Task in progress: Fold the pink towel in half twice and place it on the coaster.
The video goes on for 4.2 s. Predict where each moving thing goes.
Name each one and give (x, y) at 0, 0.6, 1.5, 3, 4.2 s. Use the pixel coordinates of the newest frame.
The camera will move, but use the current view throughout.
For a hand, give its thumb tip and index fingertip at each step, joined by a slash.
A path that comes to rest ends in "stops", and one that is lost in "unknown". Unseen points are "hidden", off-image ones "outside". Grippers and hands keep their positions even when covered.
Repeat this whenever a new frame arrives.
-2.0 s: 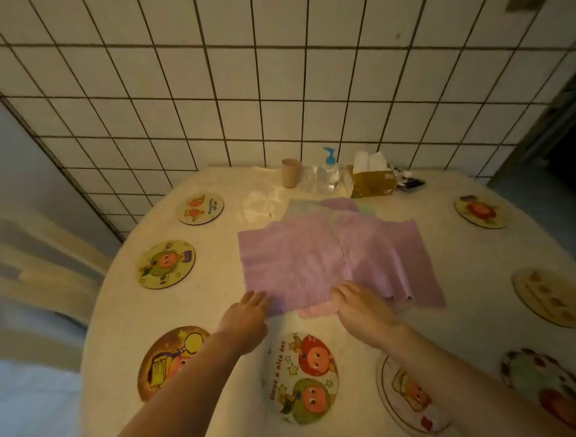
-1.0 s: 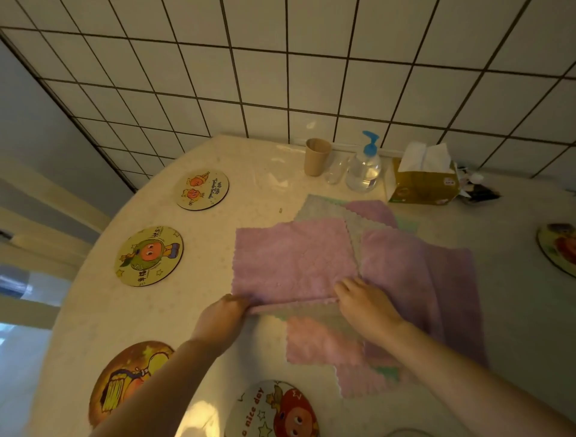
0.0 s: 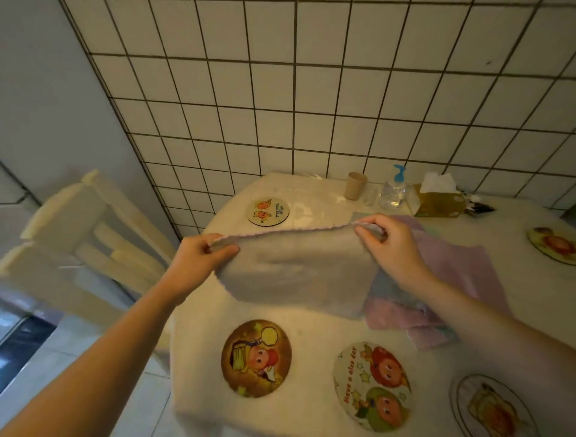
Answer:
pink and gray towel: (295, 270) (273, 334) (273, 318) (268, 308) (271, 288)
left hand: (236, 246)/(237, 252) (224, 283)/(220, 295) (235, 295)/(238, 288) (254, 386)/(252, 365) (227, 276)/(227, 281)
right hand: (357, 228)/(356, 226) (324, 272)/(321, 271) (311, 285)/(303, 280) (314, 338)/(316, 340) (316, 270)/(315, 270)

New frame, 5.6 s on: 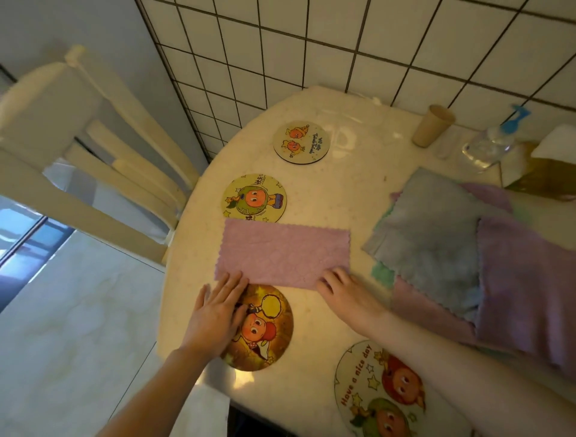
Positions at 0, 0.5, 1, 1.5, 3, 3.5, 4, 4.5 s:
pink and gray towel: (284, 256) (287, 261) (305, 338) (296, 324) (285, 299) (271, 222) (295, 140) (302, 139)
left hand: (247, 303)/(245, 275) (294, 309)/(291, 273) (299, 381)/(303, 353) (278, 342)/(286, 352) (269, 326)/(263, 326) (240, 237)/(236, 234) (267, 132)/(262, 128) (278, 127)/(278, 125)
right hand: (349, 313)/(328, 290) (345, 305)/(330, 301) (363, 350)/(327, 334) (334, 332)/(319, 324) (292, 268)/(288, 257) (299, 205)/(300, 197) (322, 146)/(324, 146) (330, 150)/(337, 148)

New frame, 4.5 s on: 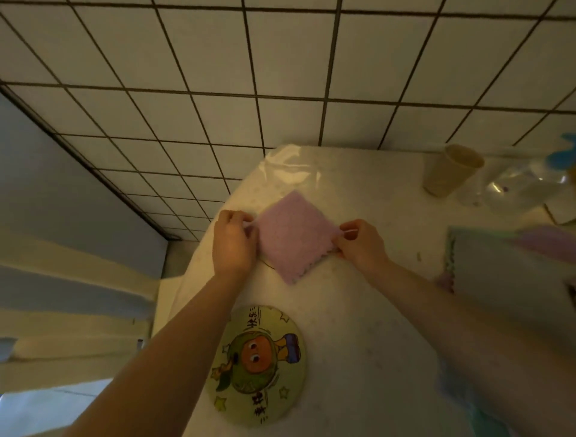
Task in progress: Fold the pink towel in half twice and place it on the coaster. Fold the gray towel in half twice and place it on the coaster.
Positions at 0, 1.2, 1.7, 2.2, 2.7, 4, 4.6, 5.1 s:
left hand: (255, 226)/(253, 221) outside outside outside outside outside outside outside
right hand: (333, 237)/(340, 230) outside outside outside outside (448, 406)/(449, 392) outside outside

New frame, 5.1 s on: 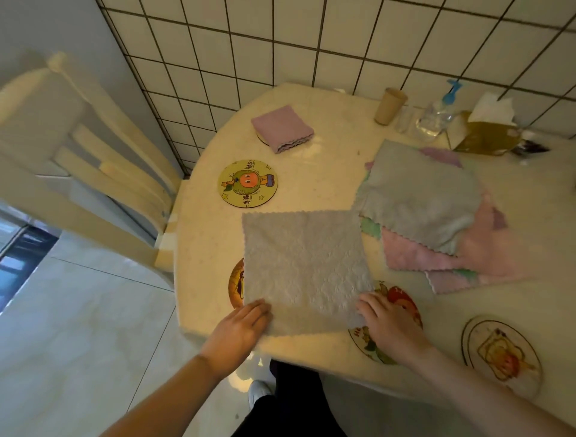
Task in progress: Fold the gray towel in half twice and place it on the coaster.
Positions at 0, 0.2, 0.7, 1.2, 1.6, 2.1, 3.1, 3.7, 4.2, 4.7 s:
pink and gray towel: (306, 272) (307, 265) (307, 241) (304, 240) (305, 236) (303, 238) (284, 268) (280, 285) (264, 266) (258, 264)
left hand: (256, 340)/(270, 320) (252, 316)/(255, 312) (240, 224)/(243, 225) (240, 211)/(243, 214) (246, 210)/(242, 210) (275, 282)/(280, 257) (214, 274)/(231, 252) (296, 342)/(298, 326) (248, 277)/(259, 285) (228, 265)/(239, 268)
right hand: (373, 331)/(361, 312) (374, 317)/(368, 312) (367, 220)/(368, 217) (359, 214)/(360, 215) (363, 209)/(365, 207) (371, 287)/(344, 255) (332, 310)/(315, 308) (339, 287)/(302, 273) (295, 263)/(290, 259) (267, 237)/(278, 245)

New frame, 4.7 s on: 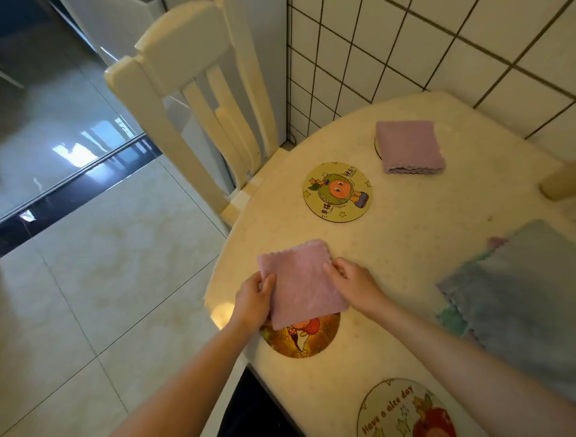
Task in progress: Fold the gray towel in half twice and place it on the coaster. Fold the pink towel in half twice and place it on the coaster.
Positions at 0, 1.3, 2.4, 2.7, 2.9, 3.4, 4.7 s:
pink and gray towel: (301, 284) (305, 262) (338, 195) (347, 194) (340, 190) stops
gray towel with pink back: (517, 302) (517, 302) (517, 302) (517, 302) (517, 302) (548, 316) (404, 314)
left hand: (272, 271)/(281, 279) (273, 277)/(264, 272) (316, 165)/(312, 159) (329, 176)/(339, 171) (365, 233)/(377, 228) (503, 378)/(512, 362) (310, 316)/(331, 297)
right hand: (325, 264)/(332, 280) (336, 248)/(331, 234) (371, 209)/(376, 212) (397, 243)/(397, 236) (431, 296)/(430, 285) outside/(560, 424) (479, 420)/outside

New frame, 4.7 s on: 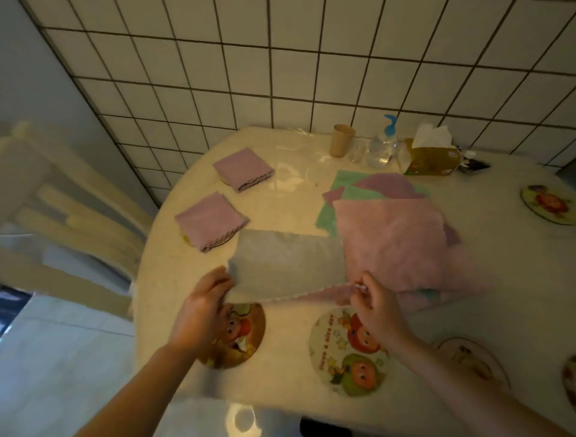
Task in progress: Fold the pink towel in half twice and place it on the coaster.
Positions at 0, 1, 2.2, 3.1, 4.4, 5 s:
gray towel with pink back: (288, 266) (283, 296) (278, 292) (235, 336) (215, 310) (214, 309)
left hand: (229, 313)/(234, 288) (227, 276)/(231, 284) (235, 347)/(242, 316) (182, 328)/(199, 313) (200, 328)/(212, 342) (192, 322)/(199, 337)
right hand: (349, 288)/(352, 296) (343, 281)/(342, 281) (350, 379)/(319, 334) (273, 396)/(244, 382) (243, 297)/(251, 305) (237, 286)/(246, 288)

